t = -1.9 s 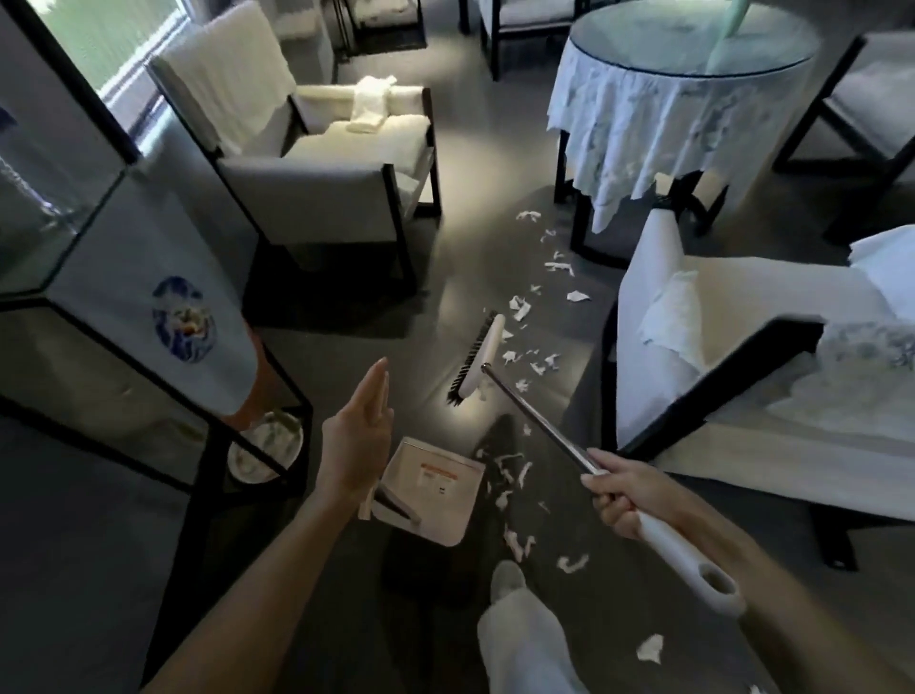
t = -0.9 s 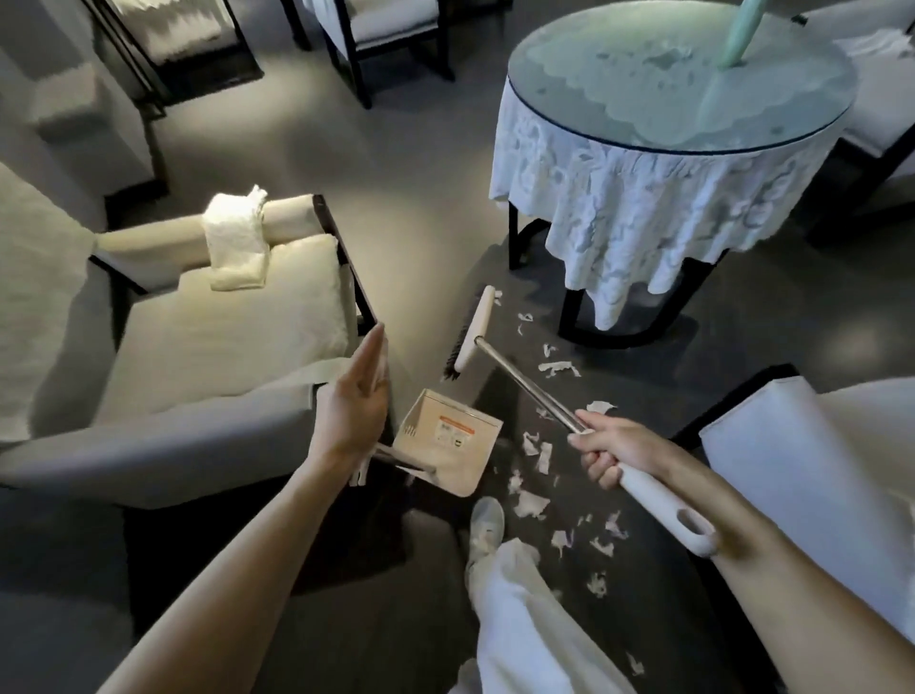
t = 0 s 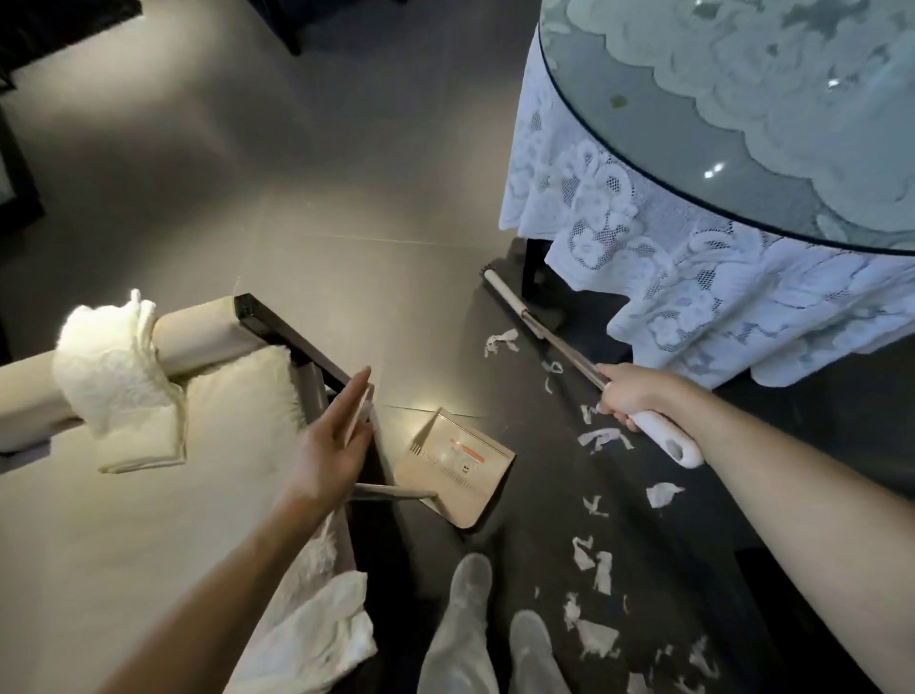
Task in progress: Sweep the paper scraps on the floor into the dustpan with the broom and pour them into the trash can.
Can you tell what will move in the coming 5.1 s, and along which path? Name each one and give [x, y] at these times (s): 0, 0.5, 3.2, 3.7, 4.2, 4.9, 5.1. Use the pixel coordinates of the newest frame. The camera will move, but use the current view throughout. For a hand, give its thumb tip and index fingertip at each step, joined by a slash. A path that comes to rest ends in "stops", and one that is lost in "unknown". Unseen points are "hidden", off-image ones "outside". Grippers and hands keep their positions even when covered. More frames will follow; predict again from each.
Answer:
broom with metal shaft and white grip: [575, 358] [586, 469] outside outside outside outside outside
beige long-handled dustpan: [453, 467] [436, 445] [637, 620] [575, 619] [529, 636] outside outside
left hand: [366, 422]/[364, 368] [383, 375]/[386, 317] [563, 490]/[634, 458] [526, 471]/[590, 456] [502, 506]/[565, 528] [567, 583]/[644, 638] [619, 642]/outside
right hand: [603, 408]/[587, 378] [685, 549]/[622, 480] outside outside outside outside outside

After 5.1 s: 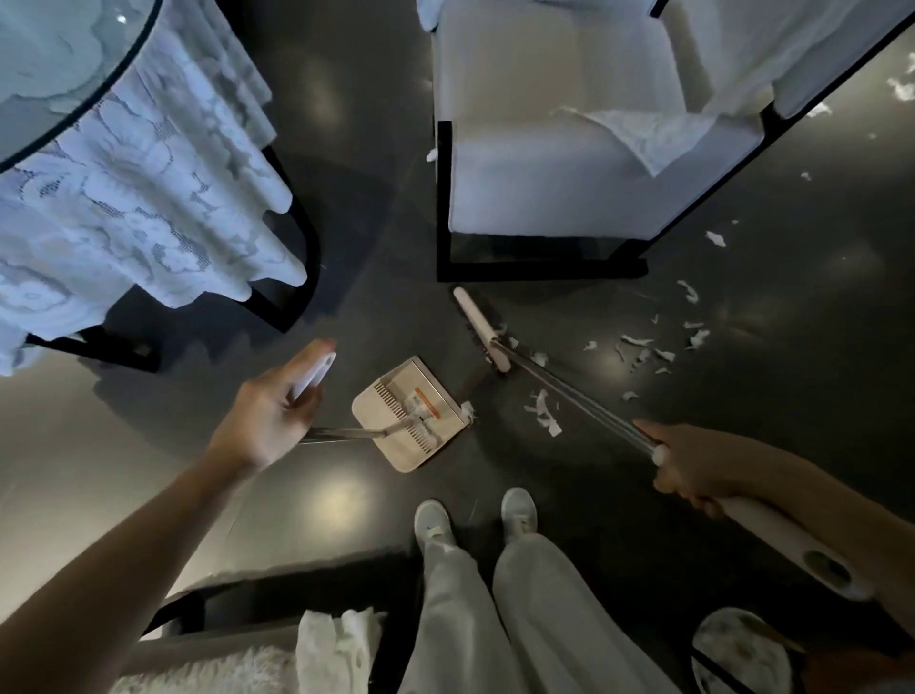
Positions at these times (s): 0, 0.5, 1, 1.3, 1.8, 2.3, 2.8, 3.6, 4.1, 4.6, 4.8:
broom with metal shaft and white grip: [589, 406] [624, 381] [651, 404] [650, 421] [565, 463] [635, 467] [787, 435] [759, 414] [664, 379] [612, 399] [632, 365]
beige long-handled dustpan: [412, 414] [521, 358] [549, 347] [530, 345] [497, 354] [537, 341] [656, 354] [666, 341] [557, 319] [524, 307] [506, 307]
left hand: [313, 392]/[337, 350] [473, 295]/[492, 254] [455, 300]/[488, 256] [470, 291]/[509, 251] [480, 297]/[519, 267] [520, 278]/[559, 248] [628, 284]/[664, 244] [609, 266]/[646, 222] [509, 265]/[539, 223] [497, 246]/[525, 210] [473, 249]/[500, 214]
right hand: [656, 482]/[631, 415] [667, 426]/[641, 379] [707, 463]/[677, 410] [678, 492]/[663, 443] [561, 535]/[578, 486] [636, 555]/[655, 494] [792, 495]/[792, 452] [780, 483]/[773, 429] [675, 432]/[676, 400] [630, 464]/[633, 415] [646, 433]/[657, 382]

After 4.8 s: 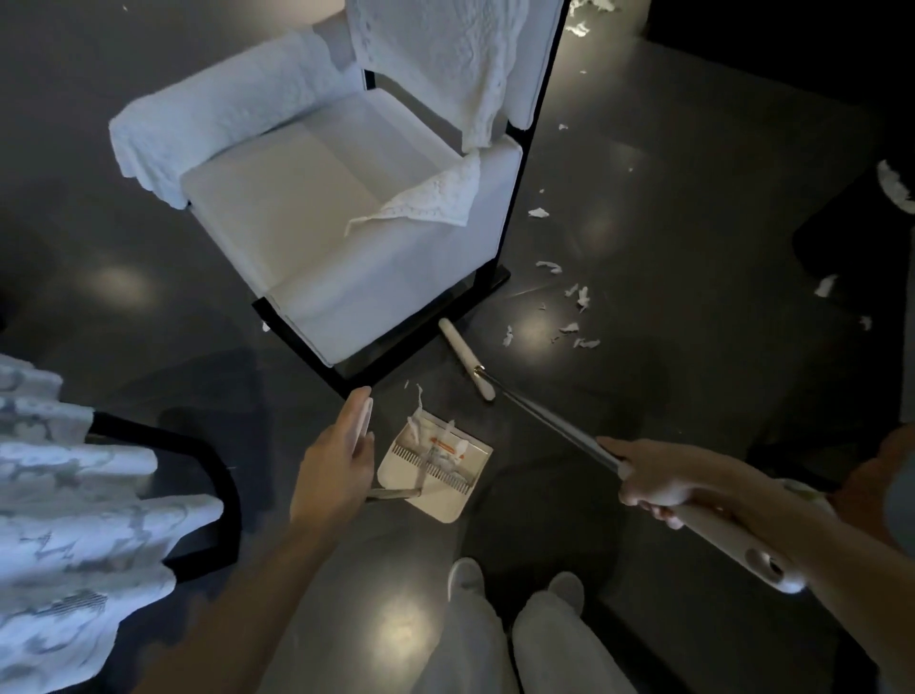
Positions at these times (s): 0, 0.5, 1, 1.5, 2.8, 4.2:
broom with metal shaft and white grip: [569, 431] [483, 502] [488, 471] [447, 512] [711, 291] [672, 210]
beige long-handled dustpan: [435, 465] [390, 503] [363, 526] [338, 539] [544, 313] [620, 198]
left hand: [368, 435]/[370, 390] [324, 473]/[317, 420] [288, 512]/[269, 458] [261, 522]/[232, 471] [480, 271]/[483, 234] [576, 159]/[579, 126]
right hand: [623, 492]/[596, 427] [529, 547]/[513, 516] [550, 520]/[520, 471] [506, 549]/[470, 501] [753, 339]/[728, 312] [705, 245]/[683, 222]

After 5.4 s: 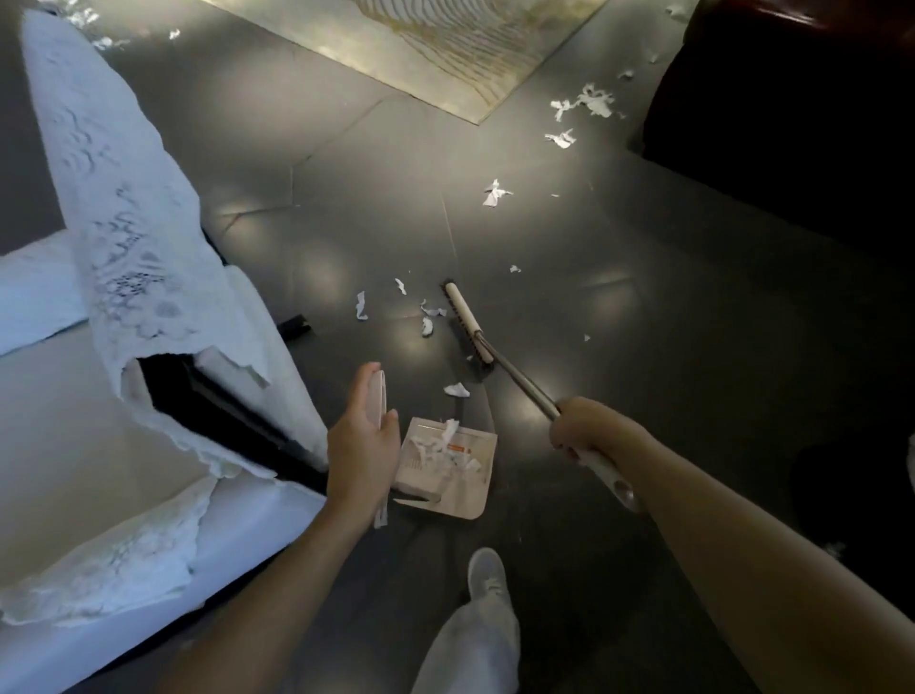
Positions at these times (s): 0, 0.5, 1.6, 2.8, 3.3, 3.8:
broom with metal shaft and white grip: [529, 389] [536, 398] [741, 278] [609, 187] [554, 204] [488, 160]
beige long-handled dustpan: [445, 468] [442, 449] [615, 268] [525, 227] [491, 217] [476, 213]
left hand: [389, 411]/[377, 363] [383, 421]/[368, 376] [566, 247]/[567, 207] [469, 211]/[458, 179] [421, 225]/[399, 200] [410, 227]/[389, 201]
right hand: [561, 447]/[558, 432] [579, 440]/[570, 425] [780, 315]/[769, 290] [652, 207]/[631, 210] [589, 218]/[570, 222] [535, 166]/[512, 173]

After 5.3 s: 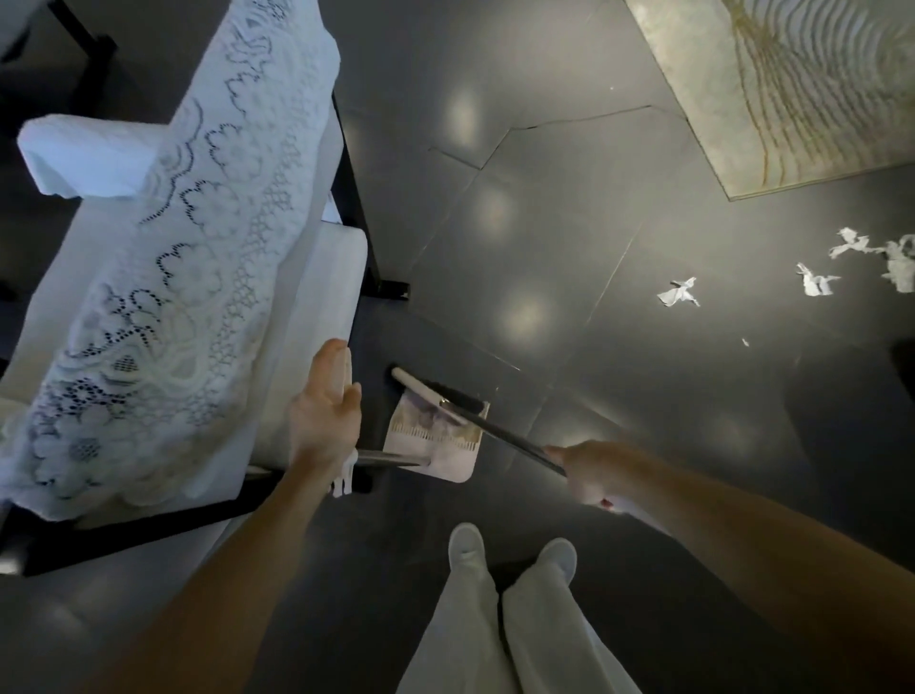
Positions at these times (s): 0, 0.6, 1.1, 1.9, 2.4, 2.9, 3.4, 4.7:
broom with metal shaft and white grip: [520, 445] [578, 429] [642, 446] [905, 244] [861, 247] outside outside outside
beige long-handled dustpan: [436, 436] [434, 437] [495, 388] [787, 194] [797, 146] [893, 160] outside outside
left hand: [351, 384]/[339, 341] [363, 384]/[371, 343] [445, 343]/[456, 296] [753, 132]/[785, 96] [781, 101]/[819, 76] [902, 110]/outside outside outside
right hand: [589, 487]/[544, 445] [625, 488]/[603, 431] [704, 519]/[665, 444] outside/[914, 274] [904, 297]/[874, 265] outside outside outside

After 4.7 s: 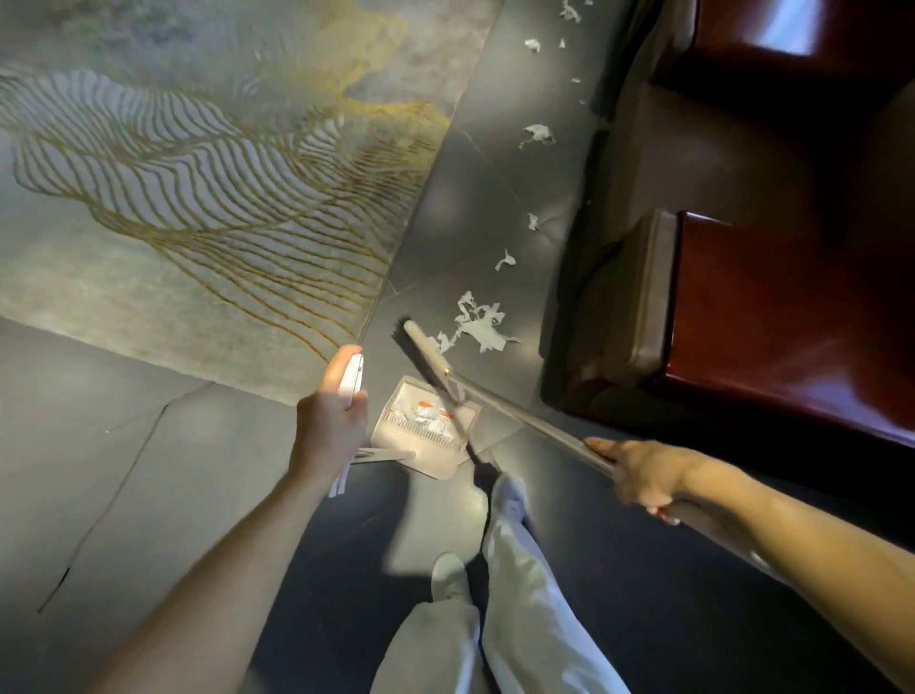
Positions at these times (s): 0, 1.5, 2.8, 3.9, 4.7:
broom with metal shaft and white grip: [558, 434] [611, 212] [612, 288] [592, 193] [602, 115]
beige long-handled dustpan: [425, 428] [507, 204] [486, 243] [491, 170] [547, 66]
left hand: [359, 390]/[350, 370] [445, 170]/[449, 136] [437, 200]/[445, 163] [455, 128]/[464, 95] [514, 22]/outside
right hand: [633, 498]/[585, 434] [656, 251]/[630, 215] [665, 335]/[636, 294] [624, 231]/[611, 201] [640, 129]/[614, 125]

